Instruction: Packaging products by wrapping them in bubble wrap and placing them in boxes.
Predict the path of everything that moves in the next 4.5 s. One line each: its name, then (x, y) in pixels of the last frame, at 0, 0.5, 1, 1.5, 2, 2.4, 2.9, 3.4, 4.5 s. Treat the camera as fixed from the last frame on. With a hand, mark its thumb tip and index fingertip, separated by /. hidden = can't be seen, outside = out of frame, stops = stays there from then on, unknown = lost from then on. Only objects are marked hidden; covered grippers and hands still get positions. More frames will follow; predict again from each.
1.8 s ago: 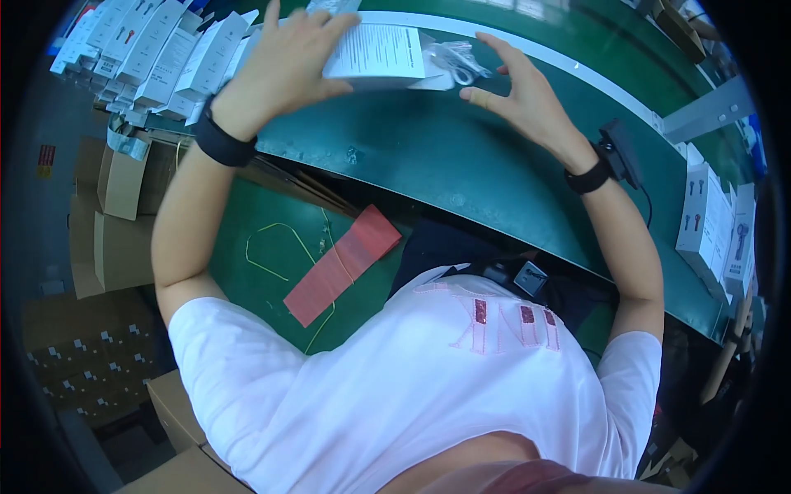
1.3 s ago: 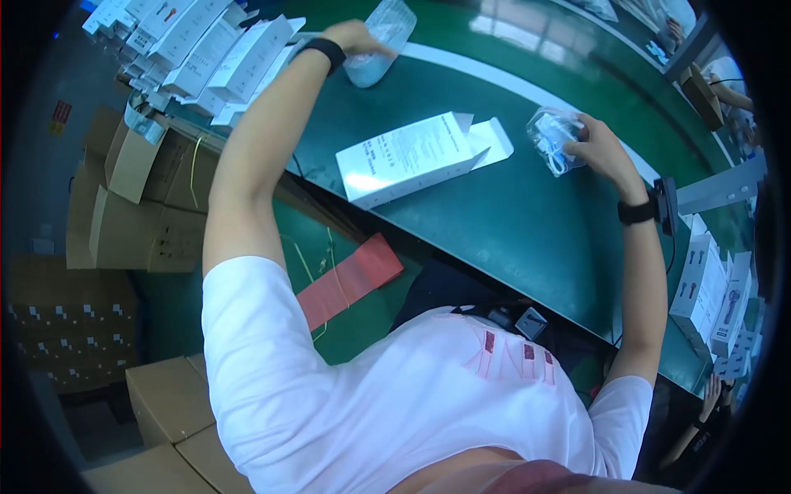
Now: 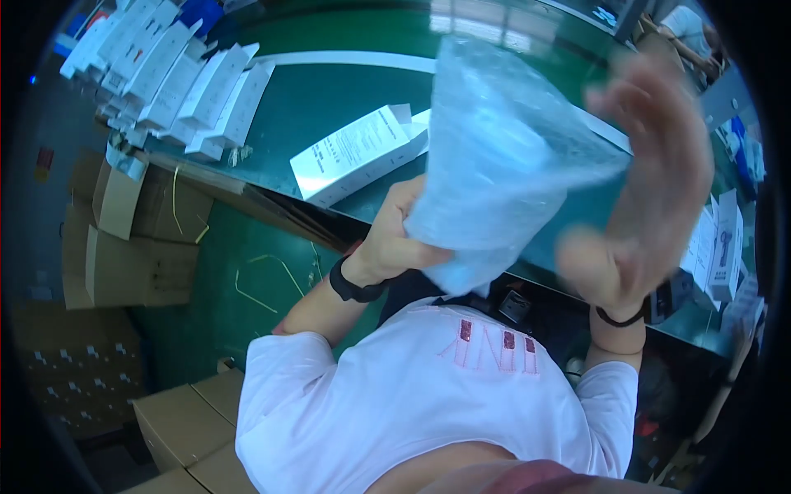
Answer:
white product box: (355, 154) (358, 154) (442, 154) (459, 188) (408, 157) (458, 148) (461, 155) (421, 151) (475, 165)
bubble-wrapped product: (494, 161) (520, 112) (544, 67) (470, 148) (410, 145) (437, 132) hidden hidden hidden
bagged white cable: hidden (473, 96) (476, 101) (479, 106) (481, 110) (507, 76) (397, 146) hidden hidden
left hand: (444, 259)/(472, 180) (393, 103)/(371, 101) (422, 94)/(410, 123) (460, 139)/(455, 104) (391, 126)/(386, 101) (427, 110)/(426, 88) (422, 112)/(426, 80) (384, 86)/(388, 69) (395, 133)/(411, 95)
right hand: (561, 264)/(652, 60) (570, 24)/(541, 2) outside (510, 51)/(489, 22) (483, 122)/(482, 89) outside (476, 141)/(474, 122) (496, 130)/(508, 124) (560, 265)/(560, 230)

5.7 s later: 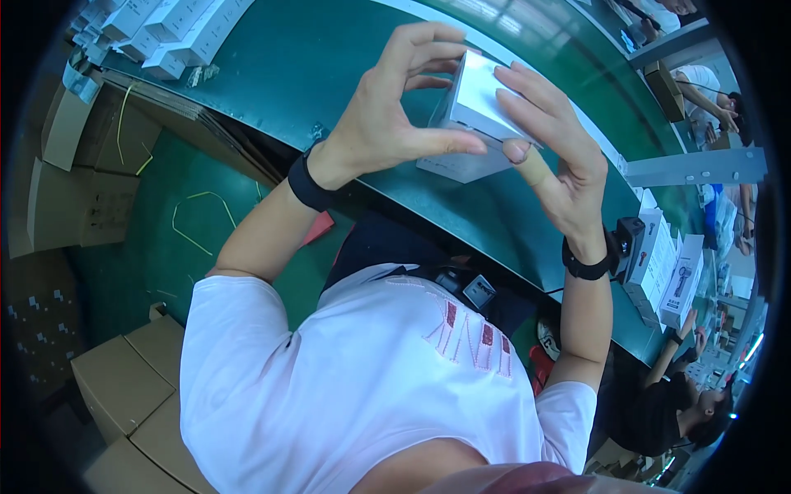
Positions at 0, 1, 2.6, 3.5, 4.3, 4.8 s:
white product box: (476, 117) (487, 104) hidden hidden hidden hidden
left hand: (483, 144)/(479, 56) (451, 125)/(467, 89) (176, 55)/(150, 58) unknown
right hand: (510, 141)/(503, 99) (472, 164)/(515, 72) (700, 184)/(719, 129) outside (509, 5)/outside (676, 113)/(653, 56)

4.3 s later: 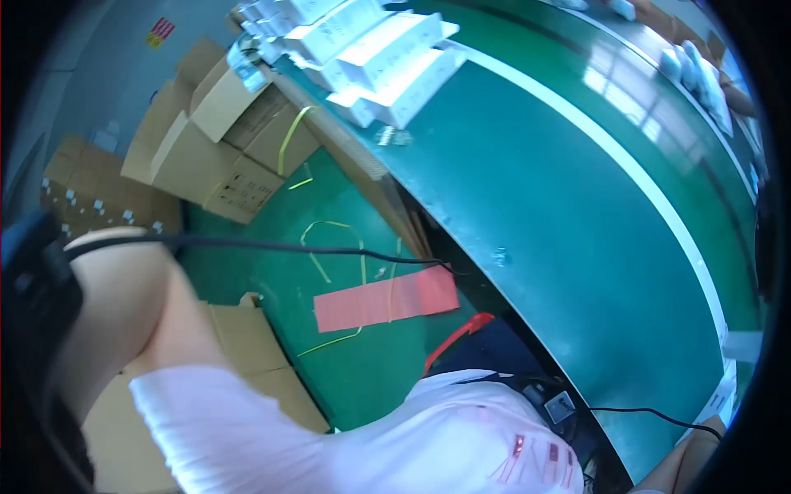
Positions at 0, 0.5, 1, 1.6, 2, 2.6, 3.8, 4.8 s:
white product box: outside outside outside outside outside outside (465, 118) (486, 186)
bagged cable with blue label: hidden hidden hidden hidden hidden hidden (542, 137) (569, 188)

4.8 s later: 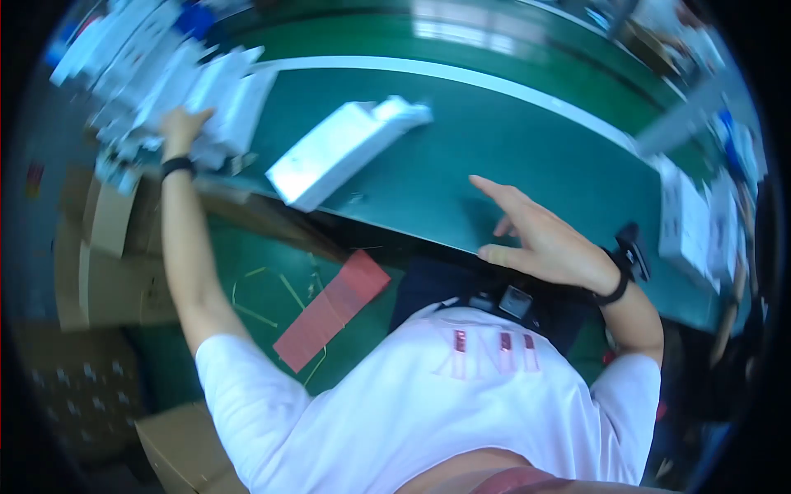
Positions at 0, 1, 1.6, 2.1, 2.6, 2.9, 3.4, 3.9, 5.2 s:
white product box: (331, 154) (331, 154) (331, 154) (331, 154) (335, 138) (305, 120) stops
white product box: (171, 86) (439, 132) (418, 193) (407, 187) (395, 169) (358, 138) (371, 142) stops
bagged white cable: hidden hidden (491, 169) (457, 131) (410, 100) stops
bagged cable with blue label: (402, 114) (402, 114) (402, 114) (402, 114) (405, 117) (368, 88) (369, 81) stops
left hand: (211, 113)/(184, 116) (368, 175)/(403, 82) (354, 244)/(333, 182) (378, 238)/(352, 168) (371, 217)/(339, 152) (342, 183)/(307, 132) (358, 191)/(336, 142) (581, 316)/(611, 279) (564, 270)/(575, 264)
right hand: (490, 252)/(486, 174) (530, 183)/(536, 131) (509, 169)/(503, 144) (480, 137)/(465, 126) (418, 107)/(404, 95) (393, 82)/(371, 82) (443, 75)/(424, 58) (536, 186)/(530, 158) (545, 202)/(535, 180)

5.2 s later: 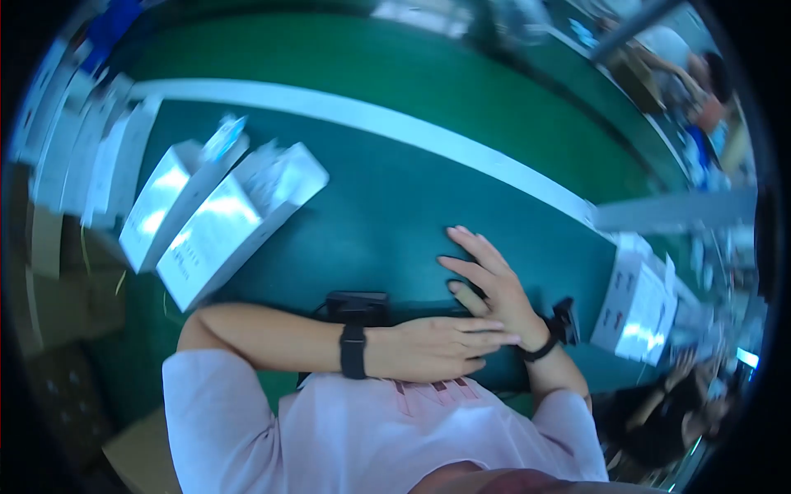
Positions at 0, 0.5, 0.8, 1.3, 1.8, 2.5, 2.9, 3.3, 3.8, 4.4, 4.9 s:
bubble-wrapped product: (522, 19) (522, 19) (501, 175) (479, 282) (436, 366) (421, 381) (408, 359) (389, 365) (416, 373) (399, 341) (428, 306)
left hand: (463, 370)/(480, 360) (467, 397)/(503, 382) (477, 373)/(493, 267) (449, 332)/(466, 267) (381, 376)/(416, 344) (360, 377)/(393, 333) (367, 383)/(374, 326) (350, 357)/(356, 316) (368, 393)/(365, 359) (362, 379)/(354, 340) (357, 375)/(348, 333)
right hand: (454, 287)/(444, 261) (526, 215)/(590, 167) (524, 160)/(545, 139) (520, 303)/(522, 235) (460, 456)/(486, 457) (487, 488)/(489, 450) (451, 440)/(436, 417) (445, 449)/(421, 430) (491, 464)/(462, 422) (363, 457)/(385, 464) (427, 453)/(560, 448)

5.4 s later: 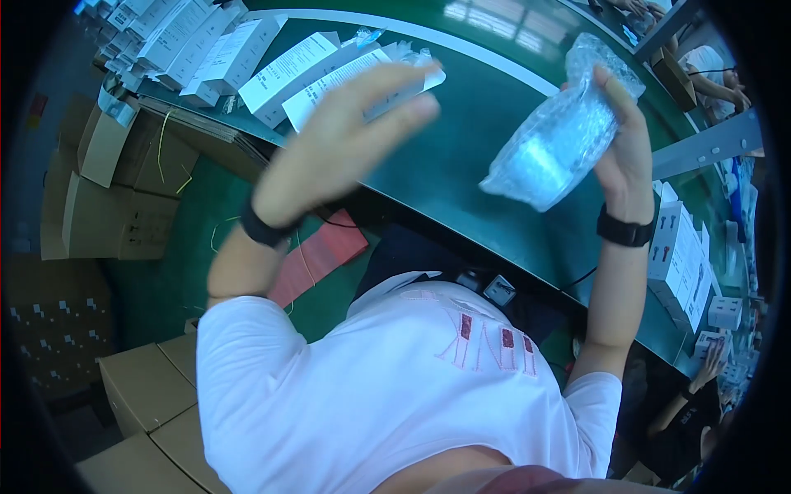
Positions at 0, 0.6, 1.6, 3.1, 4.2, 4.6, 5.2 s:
white product box: (334, 93) (365, 109) (494, 145) (483, 130) (495, 148) (494, 143) (494, 140)
bubble-wrapped product: (562, 130) (592, 117) (562, 60) hidden hidden hidden hidden
left hand: (426, 109)/(431, 73) (385, 51)/(379, 50) (472, 60)/(457, 88) (490, 84)/(480, 50) (470, 182)/(490, 126) (474, 180)/(459, 82) (467, 176)/(485, 129)
right hand: (599, 77)/(574, 63) (634, 62)/(617, 41) outside (501, 142)/(500, 120) (539, 143)/(512, 83) (513, 190)/(503, 127) (499, 192)/(479, 148)

